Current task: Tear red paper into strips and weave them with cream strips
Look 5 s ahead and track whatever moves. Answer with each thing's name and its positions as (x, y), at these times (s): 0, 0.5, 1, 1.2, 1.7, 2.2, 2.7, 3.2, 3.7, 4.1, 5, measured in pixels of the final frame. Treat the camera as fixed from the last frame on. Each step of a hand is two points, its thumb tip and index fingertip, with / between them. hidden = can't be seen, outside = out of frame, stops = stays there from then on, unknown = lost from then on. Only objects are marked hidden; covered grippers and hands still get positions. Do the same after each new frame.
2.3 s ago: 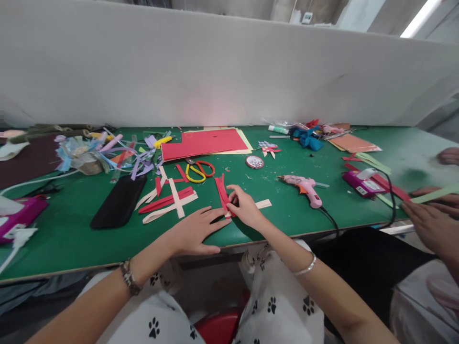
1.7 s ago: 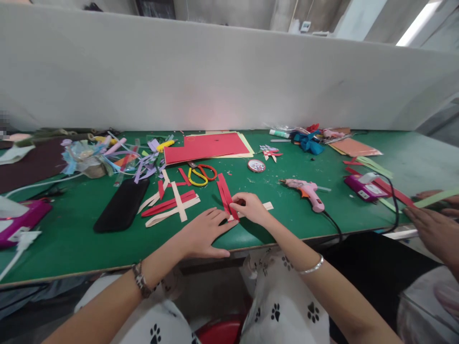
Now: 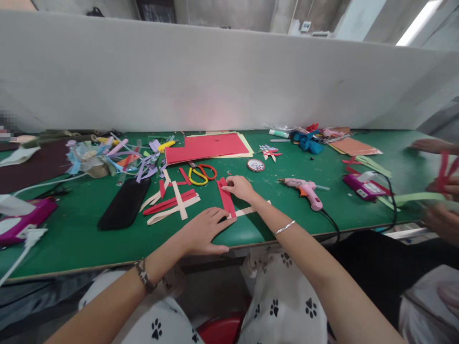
left hand: (229, 251)/(235, 222) (227, 243)/(234, 222) (221, 226)/(223, 209) (222, 229)/(224, 211) (230, 219)/(229, 210) (228, 218)/(228, 214) (228, 216)/(230, 215) (227, 216)/(229, 216) (225, 216)/(227, 213) stops
right hand: (222, 188)/(226, 190) (222, 186)/(223, 174) (251, 174)/(244, 173) (253, 204)/(248, 204) (237, 218)/(232, 214) (233, 217)/(229, 217) stops

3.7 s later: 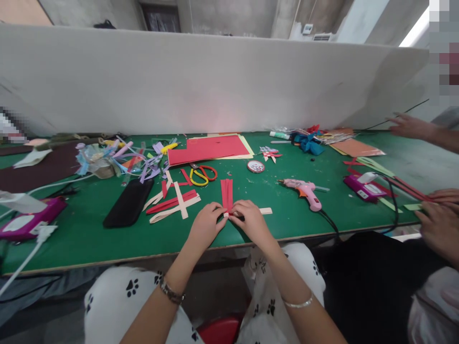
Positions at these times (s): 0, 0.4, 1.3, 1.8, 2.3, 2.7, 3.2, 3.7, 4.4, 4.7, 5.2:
folded red paper strip: (171, 202) (171, 202) (171, 202) (171, 202) (171, 202) (171, 202) (171, 202) (171, 202) (171, 202) (169, 204) (166, 180)
folded cream paper strip: (181, 200) (181, 200) (181, 200) (181, 200) (181, 200) (181, 200) (181, 200) (181, 200) (181, 200) (181, 202) (170, 188)
left hand: (225, 216)/(227, 213) (226, 215)/(228, 214) (223, 216)/(226, 212) (223, 216)/(225, 213) (224, 215)/(224, 215) (223, 214)/(224, 209) (225, 224)/(231, 218) (224, 224)/(232, 220) (234, 237)/(231, 221) stops
right hand: (227, 217)/(230, 218) (228, 216)/(229, 218) (230, 215)/(228, 216) (231, 216)/(227, 214) (231, 216)/(228, 215) (230, 215)/(228, 216) (232, 208)/(228, 212) (227, 180)/(223, 173) (189, 190)/(186, 191) (166, 206)/(165, 199) (167, 167)/(165, 169)

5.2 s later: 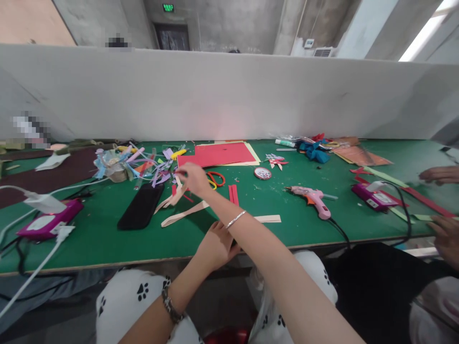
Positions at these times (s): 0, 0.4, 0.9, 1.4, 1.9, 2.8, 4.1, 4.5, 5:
folded red paper strip: (178, 184) (287, 172) (306, 231) (296, 239) (296, 243) (245, 238) (249, 234) (250, 231) (272, 228)
folded cream paper strip: (180, 193) (292, 176) (295, 247) (290, 259) (278, 247) (185, 209) stops
left hand: (240, 242)/(241, 226) (228, 231)/(230, 216) (240, 251)/(244, 225) (280, 282)/(265, 251) (285, 267)/(289, 261) (236, 234)/(235, 216) (235, 235)/(238, 220) stops
right hand: (179, 173)/(177, 174) (285, 164)/(286, 167) (305, 227)/(304, 235) (303, 224)/(300, 229) (316, 228)/(310, 233) (251, 232)/(246, 238) (252, 230)/(245, 230) (253, 227)/(248, 230) (267, 210)/(262, 209)

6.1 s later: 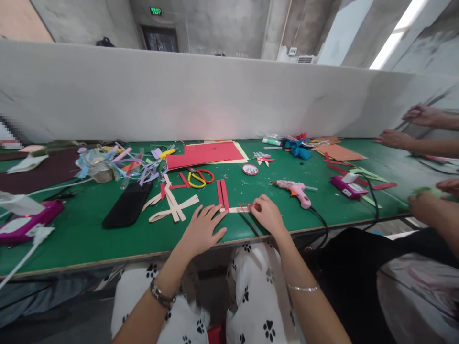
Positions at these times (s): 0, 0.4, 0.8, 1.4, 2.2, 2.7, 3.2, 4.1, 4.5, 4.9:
folded red paper strip: (254, 224) (254, 223) (254, 223) (251, 220) (260, 212) (236, 225) (236, 227) (238, 232) stops
left hand: (224, 227)/(226, 213) (224, 227)/(226, 213) (223, 227)/(226, 213) (224, 228)/(228, 209) (227, 231)/(228, 212) (224, 232)/(224, 211) (219, 232)/(221, 211) (222, 211)/(221, 213) stops
right hand: (250, 205)/(253, 213) (251, 206)/(252, 211) (251, 207)/(253, 212) (250, 207)/(253, 212) (262, 200)/(257, 206) (235, 218)/(225, 211) stops

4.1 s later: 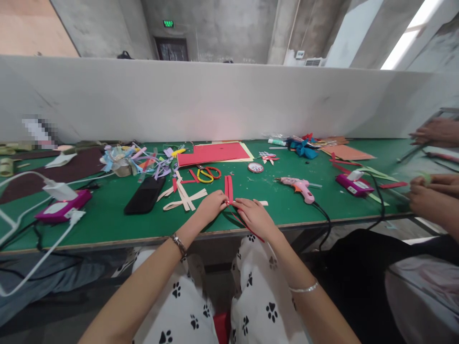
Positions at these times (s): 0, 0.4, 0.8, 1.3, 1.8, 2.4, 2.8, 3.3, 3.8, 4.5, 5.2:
left hand: (228, 203)/(228, 205) (227, 204)/(227, 205) (229, 204)/(227, 206) (228, 204)/(227, 206) (226, 203)/(227, 205) (225, 208)/(227, 205) (225, 212)/(227, 204) (226, 213)/(228, 205) stops

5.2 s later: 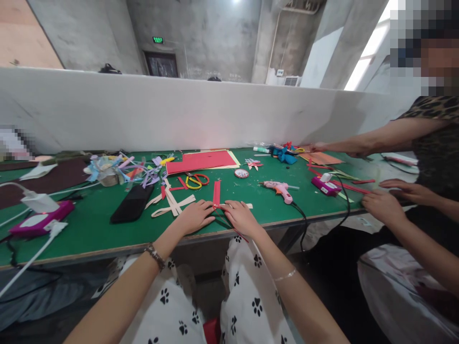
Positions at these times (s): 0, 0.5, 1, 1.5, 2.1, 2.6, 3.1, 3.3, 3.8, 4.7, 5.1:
folded red paper strip: (231, 224) (231, 223) (230, 223) (229, 221) (223, 217) (220, 216) (220, 216) (221, 216) (221, 214) (219, 204) (217, 200)
right hand: (226, 212)/(218, 207) (226, 212)/(218, 207) (227, 212)/(219, 207) (229, 212)/(220, 207) (224, 205)/(215, 201) (221, 204)/(213, 201) (221, 203)/(215, 199) (222, 203)/(215, 199) (222, 202)/(216, 198) (221, 198)/(214, 195) (221, 194)/(214, 193)

